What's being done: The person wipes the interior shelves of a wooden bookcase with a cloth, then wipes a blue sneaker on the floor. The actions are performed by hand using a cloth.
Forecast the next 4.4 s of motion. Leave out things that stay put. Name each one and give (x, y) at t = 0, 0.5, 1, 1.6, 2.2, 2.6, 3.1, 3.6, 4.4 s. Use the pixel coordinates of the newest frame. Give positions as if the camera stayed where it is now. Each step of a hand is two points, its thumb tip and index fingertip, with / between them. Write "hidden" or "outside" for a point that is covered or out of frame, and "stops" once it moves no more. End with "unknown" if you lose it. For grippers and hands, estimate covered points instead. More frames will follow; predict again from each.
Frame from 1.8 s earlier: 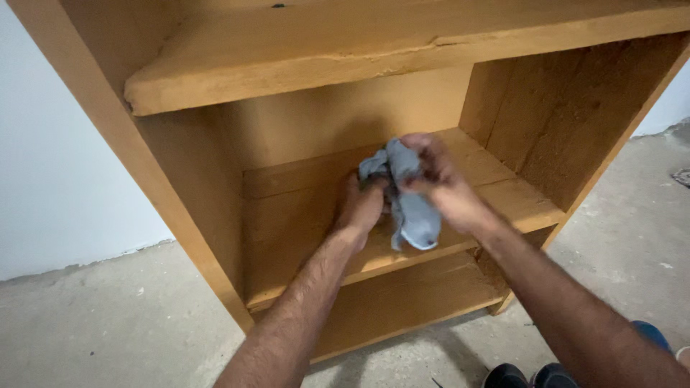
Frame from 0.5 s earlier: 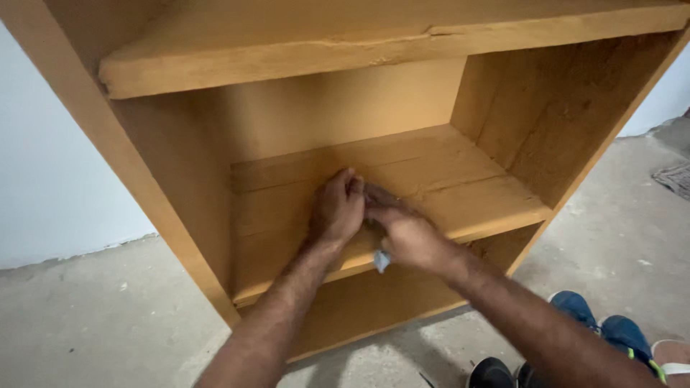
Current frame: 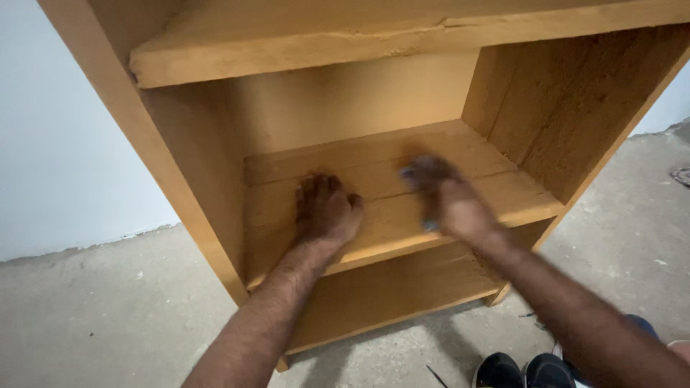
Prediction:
gray-blue cloth: (416, 185) (471, 175) (430, 182) (392, 192) (385, 200) (498, 171) (407, 189) (389, 188) (334, 195)
left hand: (355, 196)/(330, 177) (353, 198)/(327, 176) (359, 196)/(326, 177) (364, 194)/(325, 174) (363, 194)/(329, 173) (363, 197)/(328, 177) (350, 195)/(335, 193) (349, 172)/(336, 182) (311, 165)/(310, 176)
right hand: (411, 207)/(399, 176) (478, 198)/(463, 153) (453, 213)/(428, 170) (430, 225)/(392, 197) (418, 232)/(380, 204) (501, 199)/(495, 155) (429, 226)/(416, 198) (400, 236)/(386, 215) (340, 184)/(315, 164)

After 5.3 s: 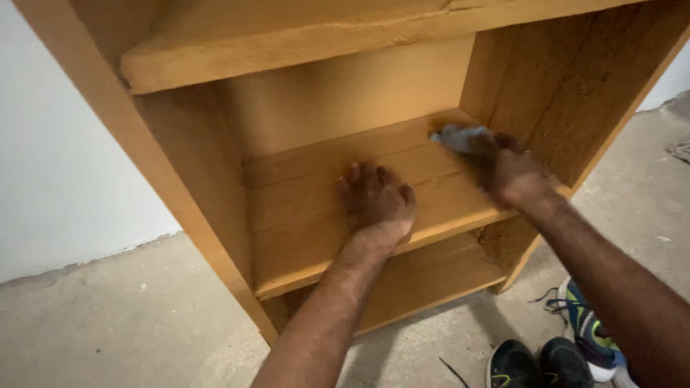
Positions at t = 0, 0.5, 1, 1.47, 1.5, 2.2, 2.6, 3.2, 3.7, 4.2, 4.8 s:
gray-blue cloth: (465, 140) (481, 146) (421, 175) (453, 158) (444, 162) (468, 155) (417, 175) (359, 167) (399, 152) (393, 123) (342, 145)
left hand: (406, 189)/(379, 169) (409, 196)/(384, 171) (413, 196)/(388, 168) (412, 200)/(392, 179) (412, 200)/(391, 178) (411, 199)/(389, 177) (405, 204)/(387, 185) (394, 199)/(357, 167) (391, 201)/(357, 175) stops
right hand: (481, 173)/(468, 141) (491, 175)/(483, 149) (452, 206)/(427, 181) (465, 185)/(463, 159) (461, 189)/(456, 164) (495, 191)/(484, 158) (441, 200)/(427, 179) (395, 197)/(373, 171) (402, 171)/(389, 142) (415, 140)/(407, 119) (369, 155)/(360, 141)

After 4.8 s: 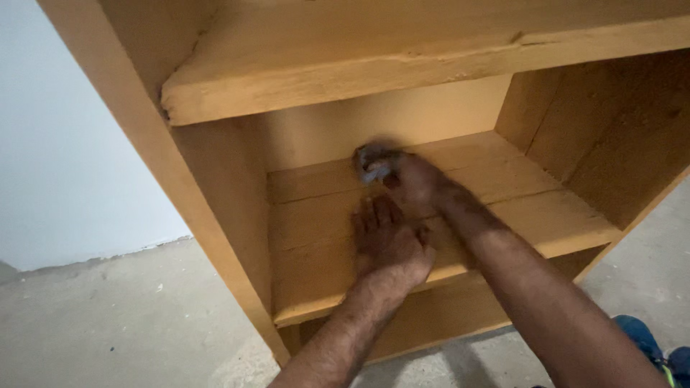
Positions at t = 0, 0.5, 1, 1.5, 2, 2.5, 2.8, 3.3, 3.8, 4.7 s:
gray-blue cloth: (373, 163) (481, 135) (335, 159) (283, 189) (338, 266) (505, 146) (380, 188) (468, 154) (443, 166) (493, 160)
left hand: (426, 232)/(386, 194) (421, 229)/(386, 200) (428, 234)/(401, 207) (338, 180)/(341, 180) (355, 175)/(355, 184) (392, 207)/(355, 180) (388, 206)/(355, 179) (389, 212)/(356, 185) (395, 219)/(359, 188) (391, 203)/(358, 186)
right hand: (401, 175)/(392, 160) (497, 156)/(494, 148) (339, 182)/(332, 174) (313, 199)/(298, 190) (384, 251)/(342, 257) (500, 173)/(483, 157) (422, 211)/(387, 196) (477, 175)/(468, 159) (481, 193)/(459, 177) (511, 191)/(504, 185)

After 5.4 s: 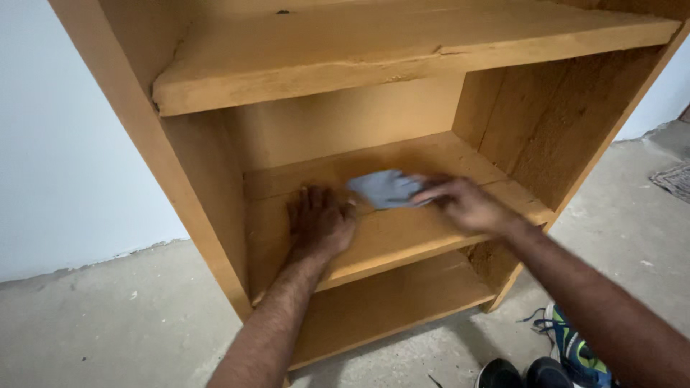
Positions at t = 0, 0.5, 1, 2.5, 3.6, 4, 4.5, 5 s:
gray-blue cloth: (387, 189) (402, 179) (431, 164) (429, 164) (400, 177) (384, 189) (363, 201) (464, 157)
left hand: (351, 204)/(328, 187) (349, 206)/(326, 187) (348, 212)/(324, 188) (355, 213)/(322, 195) (354, 203)/(322, 186) (361, 207)/(329, 182) (359, 200)/(321, 180) (366, 203)/(328, 185)
right hand: (444, 205)/(410, 205) (420, 211)/(413, 191) (452, 180)/(448, 161) (442, 188)/(443, 171) (419, 204)/(403, 188) (434, 201)/(406, 185) (401, 224)/(371, 207) (479, 188)/(483, 176)

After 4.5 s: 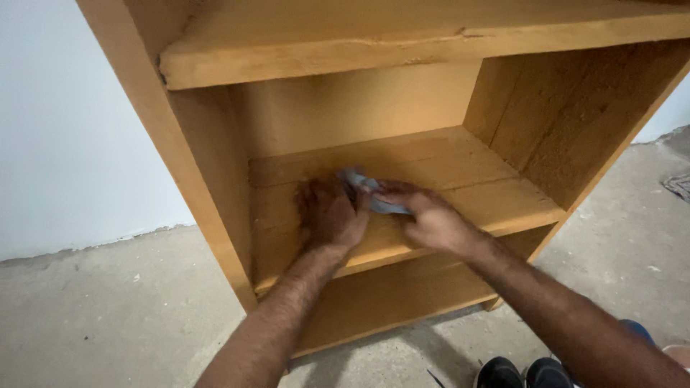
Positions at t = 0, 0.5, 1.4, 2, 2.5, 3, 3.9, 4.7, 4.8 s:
gray-blue cloth: (370, 193) (472, 152) (448, 164) (462, 164) (361, 192) (470, 165) (424, 152) (369, 221) (392, 208)
left hand: (366, 192)/(328, 171) (373, 194)/(335, 176) (356, 208)/(340, 194) (358, 205)/(339, 191) (359, 203)/(334, 178) (357, 207)/(339, 198) (339, 170)/(341, 181) (341, 156)/(339, 182) (347, 164)/(337, 190)
right hand: (407, 217)/(378, 199) (486, 183)/(490, 172) (456, 194)/(450, 183) (492, 197)/(484, 181) (403, 228)/(376, 208) (489, 205)/(491, 193) (420, 188)/(410, 174) (416, 225)/(381, 230) (453, 210)/(418, 216)

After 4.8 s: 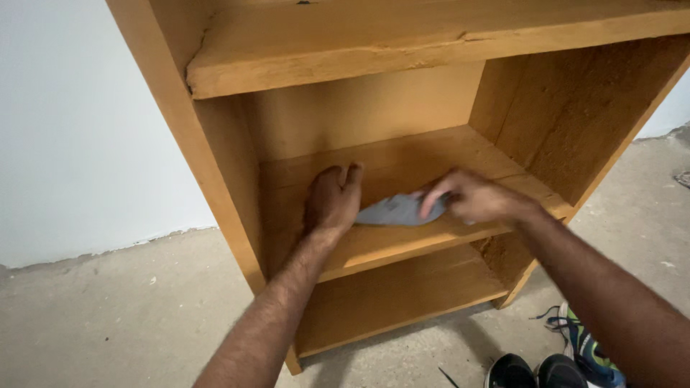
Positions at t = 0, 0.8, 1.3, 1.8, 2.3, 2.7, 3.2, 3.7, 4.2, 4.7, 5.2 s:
gray-blue cloth: (401, 210) (402, 191) (378, 191) (473, 158) (375, 193) (447, 162) (458, 163) (381, 193) (466, 150) (357, 191) (468, 151)
left hand: (356, 167)/(346, 192) (371, 208)/(348, 185) (378, 204)/(353, 178) (371, 216)/(354, 194) (379, 213)/(360, 181) (375, 215)/(356, 193) (374, 216)/(356, 192) (381, 213)/(357, 186) (374, 215)/(353, 192) (366, 205)/(346, 170) (378, 218)/(357, 197)
right hand: (462, 212)/(427, 218) (448, 212)/(429, 198) (417, 229)/(391, 203) (491, 186)/(485, 164) (398, 229)/(373, 206) (465, 184)/(463, 166) (475, 197)/(468, 178) (405, 228)/(379, 211) (465, 174)/(472, 159) (374, 216)/(346, 195) (470, 179)/(459, 151)

